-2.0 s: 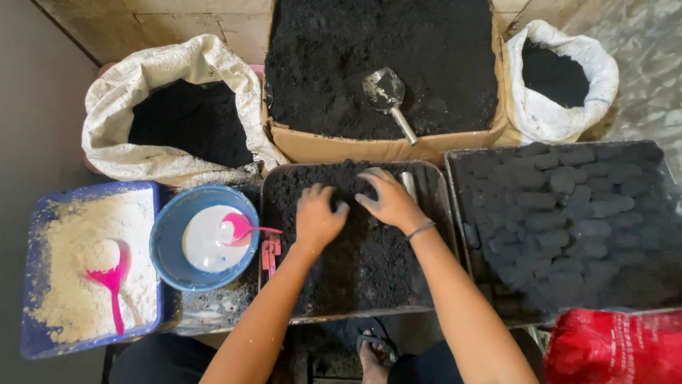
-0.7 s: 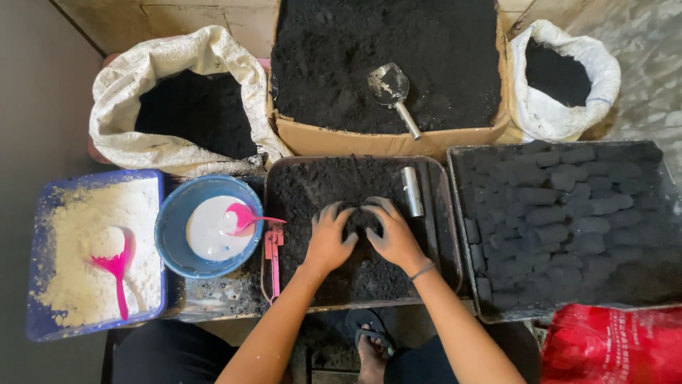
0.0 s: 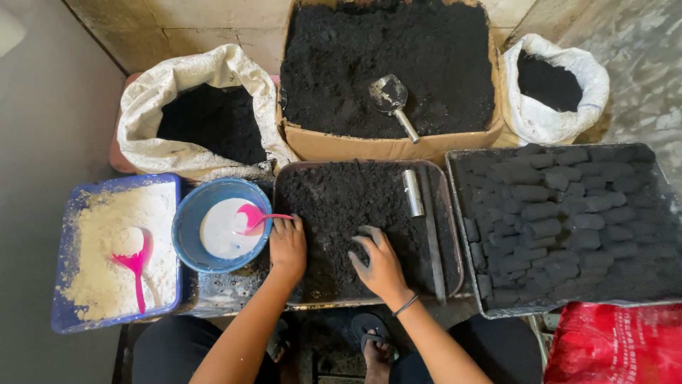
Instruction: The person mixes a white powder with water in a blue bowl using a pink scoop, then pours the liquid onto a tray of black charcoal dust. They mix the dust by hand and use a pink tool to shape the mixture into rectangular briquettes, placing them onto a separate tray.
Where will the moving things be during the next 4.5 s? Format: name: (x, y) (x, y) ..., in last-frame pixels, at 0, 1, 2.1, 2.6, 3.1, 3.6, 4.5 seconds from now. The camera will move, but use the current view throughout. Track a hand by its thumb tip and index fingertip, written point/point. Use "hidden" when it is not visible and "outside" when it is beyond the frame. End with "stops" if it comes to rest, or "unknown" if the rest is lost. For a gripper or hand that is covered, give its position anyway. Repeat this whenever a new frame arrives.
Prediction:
pink plastic scraper tool: hidden (378, 212) (404, 178) (382, 168) (384, 185) (380, 207) (351, 174)
left hand: (296, 233)/(294, 217) (333, 202)/(329, 193) (342, 226)/(329, 212) (345, 229)/(330, 213) (348, 232)/(330, 211) (349, 233)/(320, 200) (352, 233)/(325, 201)
right hand: (351, 252)/(353, 239) (378, 210)/(377, 208) (389, 175)/(388, 168) (370, 162)/(365, 162) (361, 182)/(360, 187) (380, 205)/(369, 208) (337, 164)/(340, 170)

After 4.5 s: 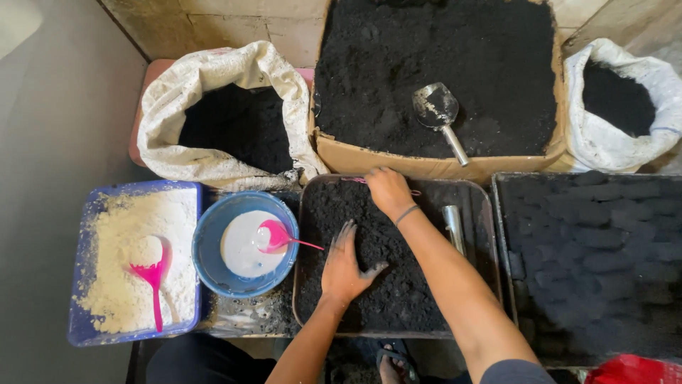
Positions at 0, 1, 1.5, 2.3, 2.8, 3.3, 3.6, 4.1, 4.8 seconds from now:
pink plastic scraper tool: (380, 186) (407, 240) (398, 190) (348, 189) (393, 221) (405, 195) (371, 191) (398, 223) (425, 249)
heap of damp charcoal mixture: (382, 258) (383, 272) (382, 261) (381, 271) (391, 276) (389, 265) (386, 265) (392, 278) (396, 272)
left hand: (385, 264)/(356, 226) (385, 266)/(348, 222) (383, 262)/(348, 223) (376, 262)/(340, 226) (376, 264)/(344, 226) (379, 261)/(354, 230) (375, 261)/(335, 226) (380, 264)/(347, 225) (381, 261)/(357, 229)
right hand: (370, 181)/(372, 186) (404, 242)/(400, 247) (390, 186)/(388, 186) (329, 201)/(328, 209) (388, 226)/(387, 231) (396, 192)/(394, 192) (354, 192)/(354, 195) (388, 225)/(386, 231) (419, 255)/(420, 246)

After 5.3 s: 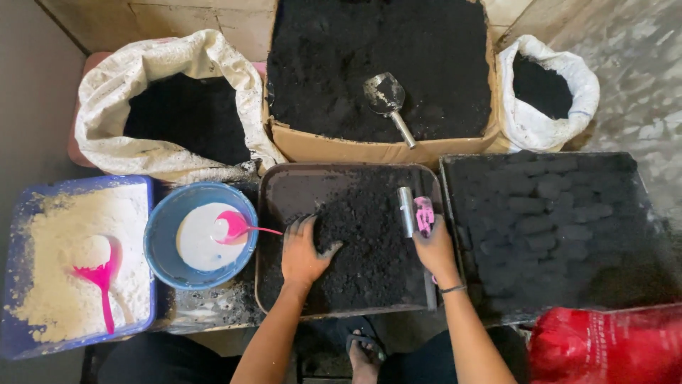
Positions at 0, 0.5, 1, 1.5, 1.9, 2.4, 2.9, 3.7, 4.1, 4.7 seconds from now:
pink plastic scraper tool: (427, 229) (416, 226) (437, 219) (390, 166) (390, 172) (387, 201) (390, 211) (362, 210) (374, 220) (407, 192)
short steel tube mold: (407, 211) (408, 206) (431, 213) stops
right hand: (414, 233)/(424, 223) (399, 231)/(419, 229) (438, 214)/(445, 221) (374, 167)/(371, 168) (371, 170)/(368, 174) (365, 200)/(362, 204) (371, 215)/(365, 211) (347, 212)/(345, 212) (368, 223)/(367, 217) (409, 188)/(405, 184)

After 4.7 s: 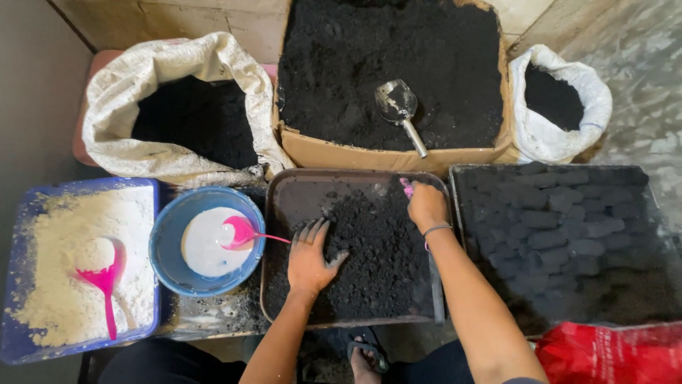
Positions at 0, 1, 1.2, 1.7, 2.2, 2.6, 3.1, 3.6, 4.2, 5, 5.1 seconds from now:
pink plastic scraper tool: (416, 201) (390, 225) (414, 202) (384, 200) (379, 223) (374, 240) (413, 229) (427, 238) (408, 282) (380, 249) (382, 249)
heap of damp charcoal mixture: (368, 253) (362, 258) (363, 254) (366, 253) (365, 260) (357, 265) (361, 258) (361, 256) (358, 257) (363, 261) (363, 260)
left hand: (346, 252)/(328, 222) (346, 253)/(328, 224) (347, 252)/(328, 223) (349, 251)/(328, 222) (347, 251)/(326, 222) (350, 253)/(339, 228) (354, 251)/(341, 225) (324, 258)/(302, 226) (321, 257)/(309, 231) (363, 250)/(351, 232) (361, 250)/(350, 232)
right hand: (418, 197)/(414, 192) (385, 227)/(382, 221) (410, 198)/(413, 190) (381, 200)/(380, 192) (366, 224)/(362, 217) (369, 242)/(370, 235) (410, 219)/(412, 210) (431, 240)/(431, 233) (406, 252)/(403, 246) (380, 257)/(378, 247) (380, 253)/(378, 244)

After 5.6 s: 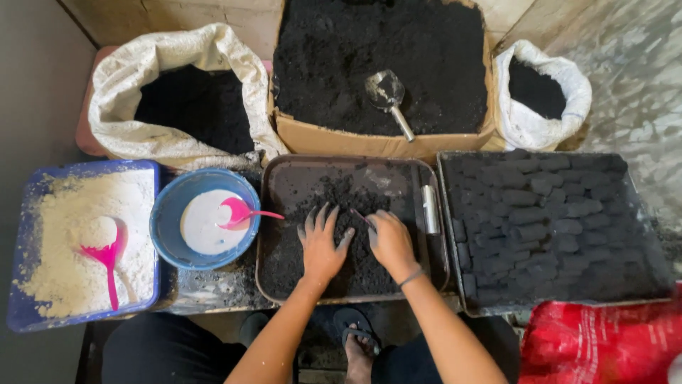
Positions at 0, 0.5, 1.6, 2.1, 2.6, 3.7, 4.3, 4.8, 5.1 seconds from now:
pink plastic scraper tool: (372, 226) (419, 256) (366, 221) (355, 235) (351, 245) (328, 184) (292, 207) (296, 215) (337, 204)
heap of damp charcoal mixture: (352, 235) (345, 236) (343, 230) (343, 225) (341, 226) (332, 241) (340, 231) (338, 233) (341, 238)
left hand: (352, 229)/(338, 208) (311, 230)/(298, 205) (336, 224)/(320, 208) (328, 234)/(311, 213) (315, 234)/(308, 216) (283, 246)/(273, 228) (259, 244)/(257, 229) (277, 247)/(273, 233) (313, 247)/(298, 224)
right hand: (368, 226)/(366, 220) (409, 250)/(416, 235) (367, 227)/(368, 218) (350, 237)/(349, 233) (350, 248)/(347, 245) (320, 181)/(308, 177) (267, 226)/(274, 231) (304, 240)/(304, 245) (340, 217)/(332, 225)

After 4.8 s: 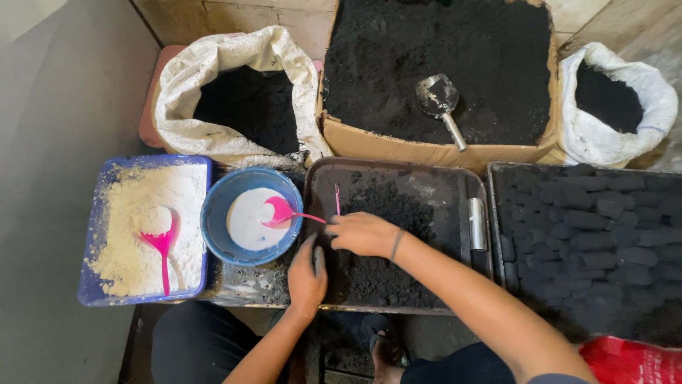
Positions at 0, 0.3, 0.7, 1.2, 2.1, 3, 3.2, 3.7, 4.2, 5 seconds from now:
pink plastic scraper tool: (338, 219) (380, 211) (440, 261) (488, 301) (440, 279) (473, 283) (466, 295) (450, 258) (471, 282) (406, 306)
heap of damp charcoal mixture: (379, 240) (382, 245) (378, 241) (380, 242) (388, 243) (391, 249) (388, 250) (391, 247) stops
left hand: (319, 250)/(315, 235) (354, 253)/(340, 228) (334, 249)/(325, 225) (338, 258)/(330, 249) (402, 295)/(383, 233) (369, 265)/(345, 221) (369, 280)/(342, 233) (397, 273)/(362, 221) (364, 256)/(344, 219) (391, 306)/(364, 244)
right hand: (344, 244)/(344, 250) (382, 224)/(374, 232) (427, 249)/(431, 238) (475, 298)/(468, 276) (418, 270)/(423, 272) (469, 282)/(463, 267) (452, 298)/(455, 295) (435, 253)/(436, 248) (470, 287)/(470, 281) (396, 300)/(398, 302)

